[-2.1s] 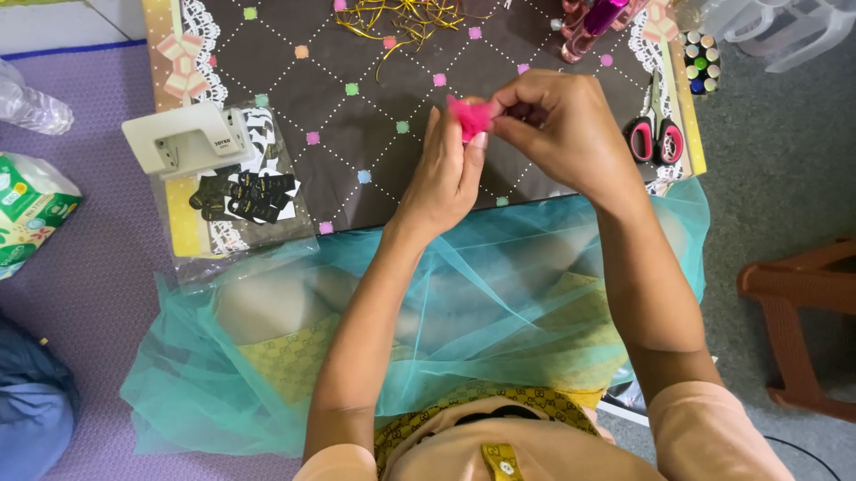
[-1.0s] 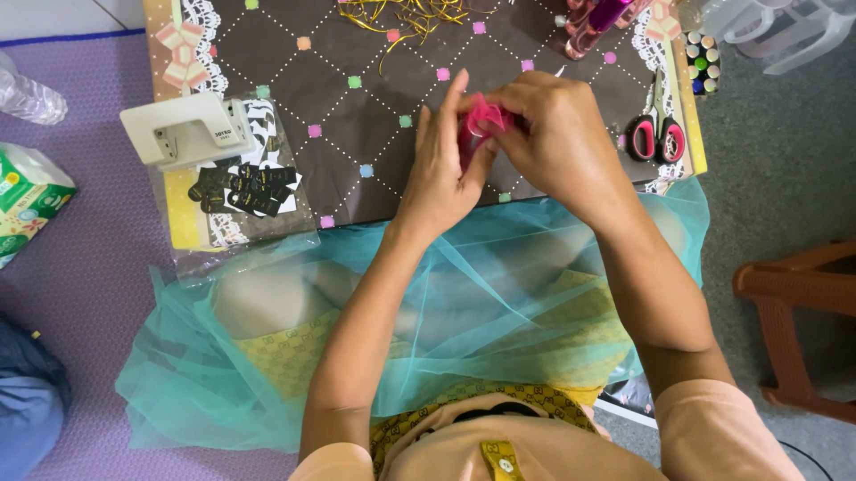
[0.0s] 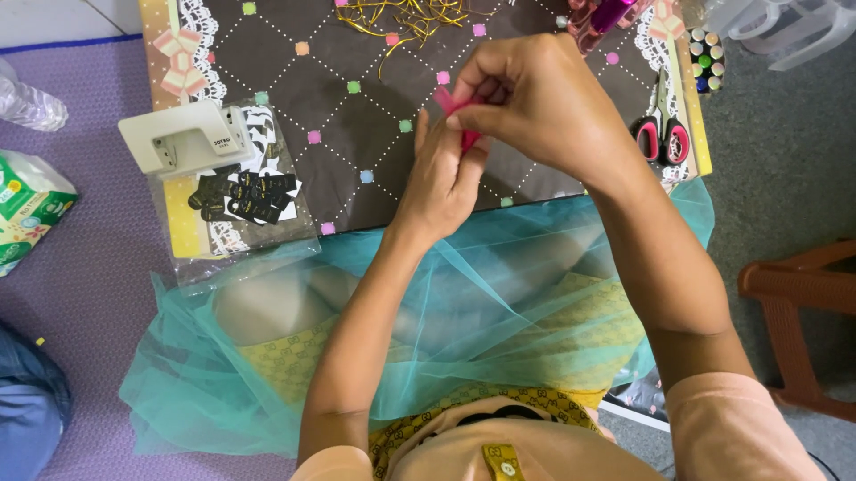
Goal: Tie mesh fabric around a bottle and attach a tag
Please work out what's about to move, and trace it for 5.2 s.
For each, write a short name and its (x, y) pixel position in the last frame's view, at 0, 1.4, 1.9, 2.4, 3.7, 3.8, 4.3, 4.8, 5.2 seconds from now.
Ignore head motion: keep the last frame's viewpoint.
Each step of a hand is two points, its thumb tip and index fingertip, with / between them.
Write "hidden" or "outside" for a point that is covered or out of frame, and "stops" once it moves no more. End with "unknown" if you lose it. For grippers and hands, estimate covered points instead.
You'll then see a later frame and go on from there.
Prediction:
small bottle wrapped in pink mesh: (463, 123) (439, 159) (447, 158) (449, 154) (442, 100) (441, 102) (455, 115) (454, 104) (445, 96)
gold string: hidden hidden hidden hidden (403, 114) (465, 110) (446, 81) hidden hidden
left hand: (477, 145)/(485, 124) (438, 161)/(452, 172) (447, 162)/(458, 169) (454, 160)/(465, 160) (446, 108)/(459, 102) (445, 107)/(462, 100) (457, 117)/(468, 122) (453, 114)/(453, 96) (443, 104)/(462, 103)
right hand: (457, 116)/(458, 111) (398, 19)/(396, 17) unknown

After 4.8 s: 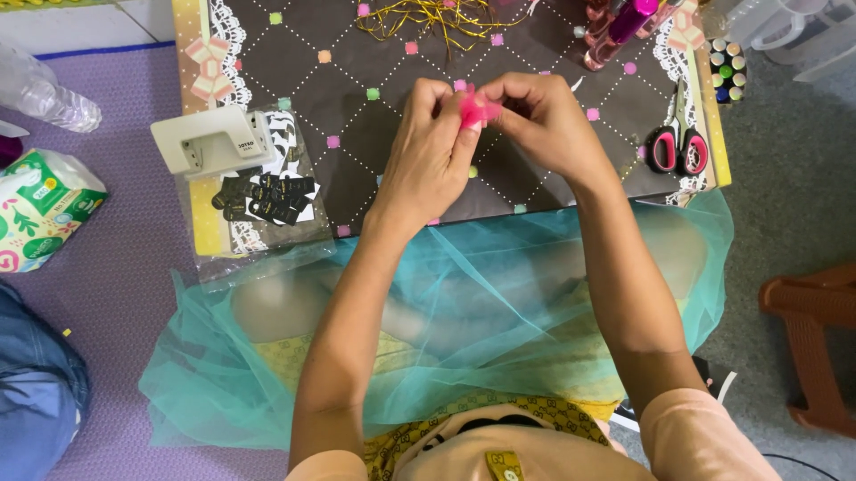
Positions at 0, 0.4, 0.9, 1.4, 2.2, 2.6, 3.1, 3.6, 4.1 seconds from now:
small bottle wrapped in pink mesh: (475, 112) (466, 104) (439, 96) (441, 90) (449, 127) (457, 117) (458, 118) (449, 119) (449, 121)
gold string: hidden hidden hidden hidden (463, 120) (479, 100) (487, 111) (486, 106) (487, 118)
left hand: (474, 122)/(474, 104) (464, 112)/(482, 111) (437, 83)/(462, 87) (439, 86)/(463, 89) (449, 101)/(464, 111) (457, 105)/(468, 93) (465, 115)/(472, 110) (463, 119)/(470, 125) (455, 118)/(467, 119)
right hand: (474, 105)/(470, 109) (485, 98)/(497, 92) (439, 139)/(438, 121) (443, 125)/(438, 132) (472, 115)/(466, 118) (500, 97)/(493, 105) (508, 100)/(503, 103) (506, 94)/(501, 102) (514, 124)/(512, 118)

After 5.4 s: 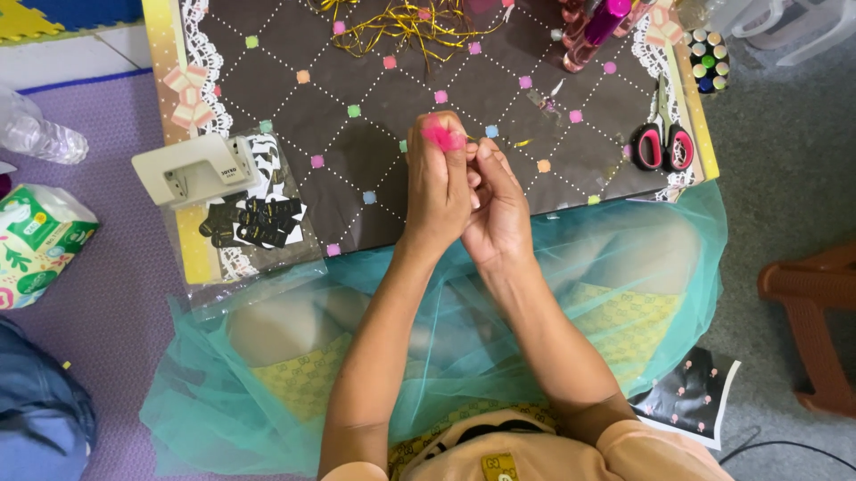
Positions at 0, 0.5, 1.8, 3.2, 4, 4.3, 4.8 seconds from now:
gold string: (476, 143) (490, 148) (493, 143) (500, 128) (482, 125) (489, 119) (483, 127)
left hand: (453, 136)/(461, 139) (464, 140)/(470, 144) (472, 134)/(475, 144) (465, 134)/(473, 140) stops
right hand: (483, 150)/(480, 146) (482, 150)/(476, 144) (494, 150)/(487, 135) (485, 129)/(488, 143) (476, 128)/(488, 119) (480, 133)/(491, 118) (483, 132)/(488, 117)

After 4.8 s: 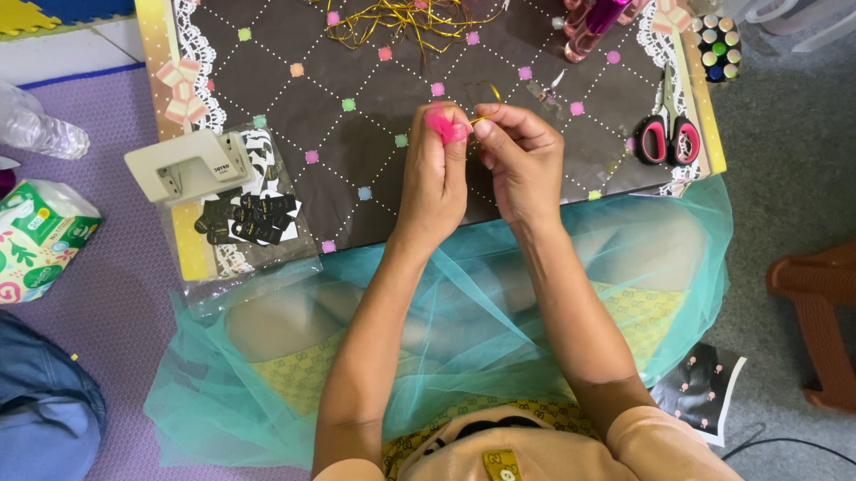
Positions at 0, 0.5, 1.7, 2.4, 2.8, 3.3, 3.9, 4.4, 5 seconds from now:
small bottle wrapped in pink mesh: (445, 130) (441, 127) (458, 129) stops
gold string: (479, 119) (470, 145) (489, 155) (490, 127) (497, 121) (495, 119) (495, 123) (494, 128) (512, 122)
left hand: (455, 127)/(467, 131) (451, 127)/(464, 130) (468, 127)/(477, 131) stops
right hand: (480, 124)/(486, 108) (484, 173)/(481, 168) (481, 140)/(483, 132) (488, 135)/(490, 117) (490, 131)/(492, 113) (493, 132)/(483, 125) (510, 124)/(489, 132) (483, 149)/(487, 152) (491, 130)/(495, 136)

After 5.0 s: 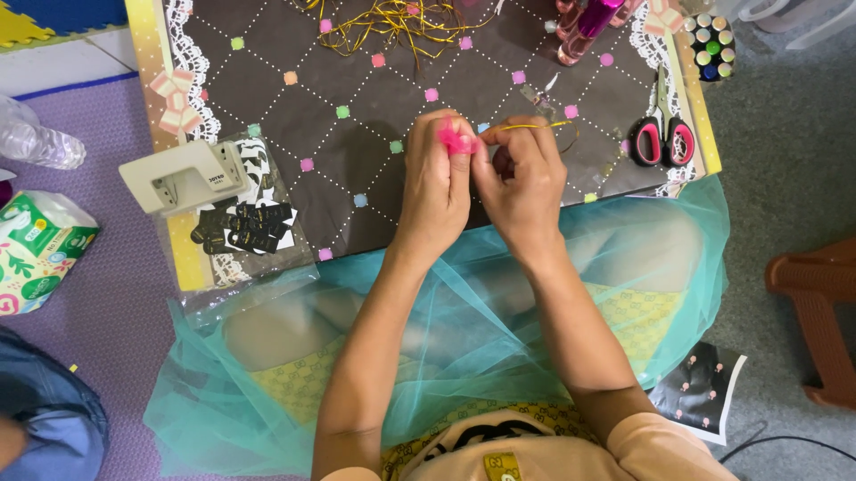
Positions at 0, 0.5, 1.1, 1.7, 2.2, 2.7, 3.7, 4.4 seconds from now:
small bottle wrapped in pink mesh: (455, 140) (448, 142) (444, 140) (442, 139) (436, 138) (443, 138) (444, 141) (447, 146)
gold string: (503, 128) (505, 150) (503, 150) (479, 136) (475, 140) (493, 128) (505, 143) (505, 141)
left hand: (464, 136)/(474, 142) (457, 141)/(470, 147) (455, 139)/(470, 123) (452, 140)/(465, 141) (455, 138)/(462, 140) (458, 139)/(464, 142) (455, 138)/(468, 133) (460, 142)/(468, 110)
right hand: (483, 136)/(487, 143) (480, 138)/(484, 146) (477, 137)/(481, 150) (492, 129)/(489, 133) (483, 136)/(485, 136) (464, 149)/(477, 152) (474, 132)/(476, 150) (476, 129)/(480, 140)

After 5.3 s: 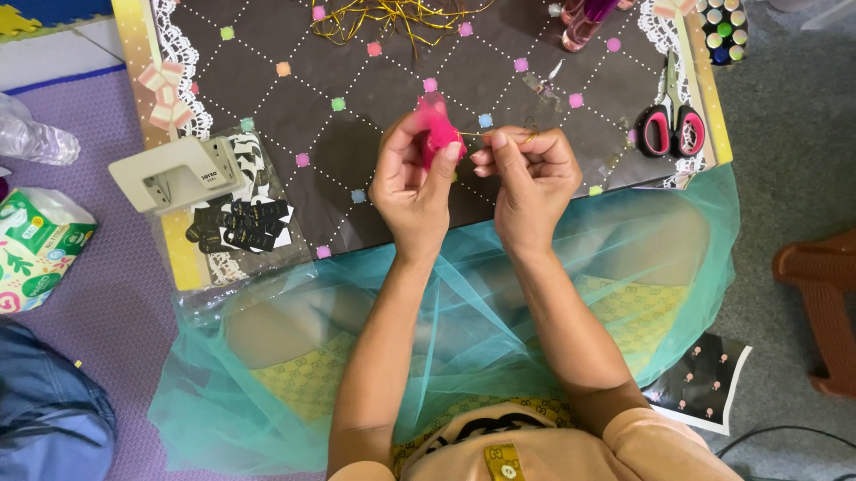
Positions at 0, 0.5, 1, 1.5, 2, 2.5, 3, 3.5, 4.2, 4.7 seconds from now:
gold string: (476, 151) (467, 132) (461, 134) (452, 134) (418, 137) (384, 147) stops
small black tag: hidden hidden hidden hidden hidden hidden hidden (259, 208) (275, 195) (367, 181)
left hand: (456, 144)/(427, 112) (403, 131)/(391, 118) (387, 130)/(351, 159) (393, 138)/(364, 143) (319, 129)/(318, 116) (210, 187)/(228, 170) (239, 242)/(236, 234) (260, 249)/(253, 230) (254, 256)/(248, 232) (361, 207)/(337, 176)
right hand: (502, 133)/(513, 150) (504, 129)/(518, 143) (522, 123)/(542, 139) (522, 115)/(523, 121) (510, 130)/(494, 117) (449, 186)/(449, 192) (308, 236)/(302, 230) (269, 212)/(278, 195) (293, 198)/(299, 197) (385, 193)/(390, 192)

